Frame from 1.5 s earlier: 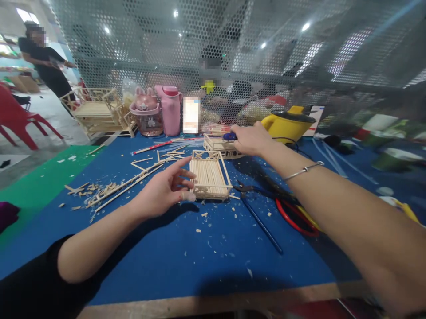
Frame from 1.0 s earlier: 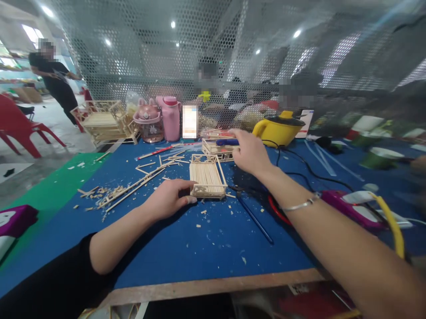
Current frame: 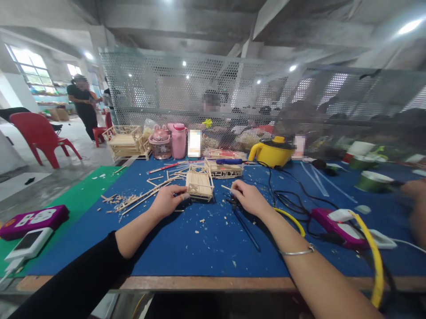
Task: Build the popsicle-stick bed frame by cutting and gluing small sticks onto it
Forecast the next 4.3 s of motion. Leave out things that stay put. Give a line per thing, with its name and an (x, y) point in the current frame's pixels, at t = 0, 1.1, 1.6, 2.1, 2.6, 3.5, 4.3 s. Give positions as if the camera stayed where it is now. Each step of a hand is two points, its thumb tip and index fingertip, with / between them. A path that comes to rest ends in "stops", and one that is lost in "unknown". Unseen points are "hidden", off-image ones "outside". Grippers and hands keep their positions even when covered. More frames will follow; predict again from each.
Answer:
left hand: (189, 195)/(192, 191) (177, 187)/(178, 186) (176, 184)/(176, 182) (170, 178)/(171, 186) (174, 180)/(174, 183) (232, 231)/(234, 226) (233, 215)/(237, 211)
right hand: (232, 190)/(230, 192) (239, 179)/(242, 188) (240, 177)/(243, 189) (241, 185)/(236, 185) (240, 177)/(236, 190) (227, 231)/(237, 221) (230, 210)/(234, 209)

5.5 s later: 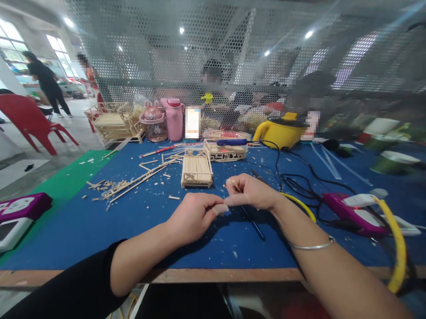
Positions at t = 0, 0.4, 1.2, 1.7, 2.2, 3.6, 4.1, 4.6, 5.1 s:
small wooden stick bed frame: (197, 169) (197, 169) (197, 169) (198, 170) (198, 165) (199, 163) (195, 164) (187, 160) (187, 160)
left hand: (225, 207)/(228, 213) (226, 215)/(228, 224) (178, 184)/(179, 172) (187, 185)/(185, 180) (189, 170)/(186, 167) (186, 172)/(190, 168) (185, 181)/(186, 175) (175, 165)/(173, 154) (201, 179)/(206, 177)
right hand: (224, 205)/(239, 198) (241, 194)/(259, 190) (220, 199)/(214, 199) (218, 191)/(219, 193) (228, 181)/(229, 178) (222, 169)/(216, 165) (216, 171)/(209, 163) (213, 166)/(208, 162) (192, 177)/(193, 171)

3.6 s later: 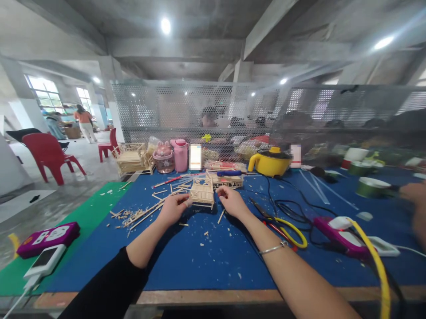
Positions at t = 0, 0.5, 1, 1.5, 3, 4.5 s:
dark blue-handled cutting pliers: (250, 235) (250, 235) (250, 235) hidden hidden (260, 208)
left hand: (192, 201)/(195, 197) (192, 209)/(192, 204) (184, 195)/(183, 187) (206, 207)/(209, 205) (177, 186)/(182, 190) (239, 218)/(241, 221)
right hand: (221, 198)/(216, 194) (217, 200)/(211, 193) (214, 196)/(209, 193) (199, 205)/(199, 200) (221, 187)/(213, 188) (260, 227)/(260, 219)

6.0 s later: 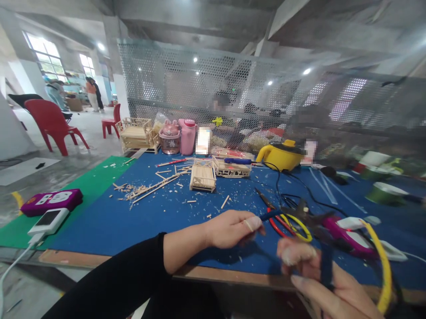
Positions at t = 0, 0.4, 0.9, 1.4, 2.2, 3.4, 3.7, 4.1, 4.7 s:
dark blue-handled cutting pliers: (305, 225) (331, 243) (292, 211) (246, 186) (238, 215) (238, 214) (238, 214) (234, 213) (229, 212)
short wooden stick: (225, 202) (225, 202) (232, 203) (218, 194) (219, 202) (219, 203) (219, 202) (216, 203) (198, 185)
left hand: (260, 220)/(263, 223) (263, 235)/(250, 241) (224, 205)/(223, 206) (215, 198)/(220, 201) (220, 210)/(222, 215) (221, 206)/(223, 218) (222, 207)/(223, 218) (218, 205)/(217, 218) (203, 185)/(204, 194)

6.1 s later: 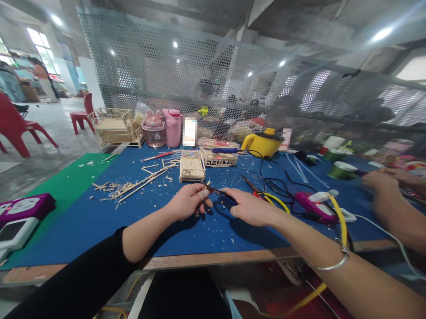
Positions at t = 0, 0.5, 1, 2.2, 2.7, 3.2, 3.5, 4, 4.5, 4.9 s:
right hand: (232, 210)/(217, 193) (228, 207)/(218, 196) (231, 206)/(224, 196) (225, 204)/(226, 181) (225, 205)/(220, 180) (226, 204)/(223, 180) (227, 205)/(218, 181) (228, 207)/(216, 185) (228, 210)/(215, 189) (227, 208)/(217, 190)

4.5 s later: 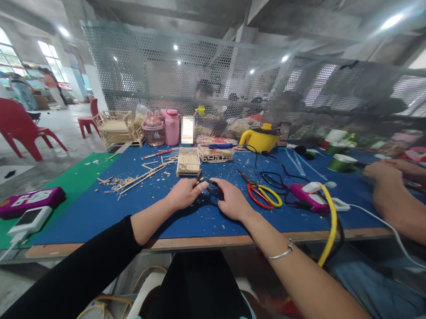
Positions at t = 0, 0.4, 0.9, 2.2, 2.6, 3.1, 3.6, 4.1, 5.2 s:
dark blue-handled cutting pliers: (214, 188) (212, 190) (214, 188) (220, 182) (218, 183) (212, 174) (210, 174) (214, 180) (218, 189)
left hand: (206, 182)/(197, 194) (207, 182)/(192, 195) (210, 181)/(194, 193) (208, 178)/(202, 187) (213, 180)/(212, 175) (225, 184)/(217, 172) (223, 171)/(218, 174) (225, 175)/(219, 178) (216, 182)/(205, 199)
right hand: (221, 199)/(209, 181) (221, 198)/(211, 182) (222, 195)/(216, 179) (225, 192)/(213, 177) (222, 193)/(212, 182) (214, 191)/(214, 169) (215, 189)/(210, 176) (225, 194)/(220, 188) (231, 199)/(226, 192)

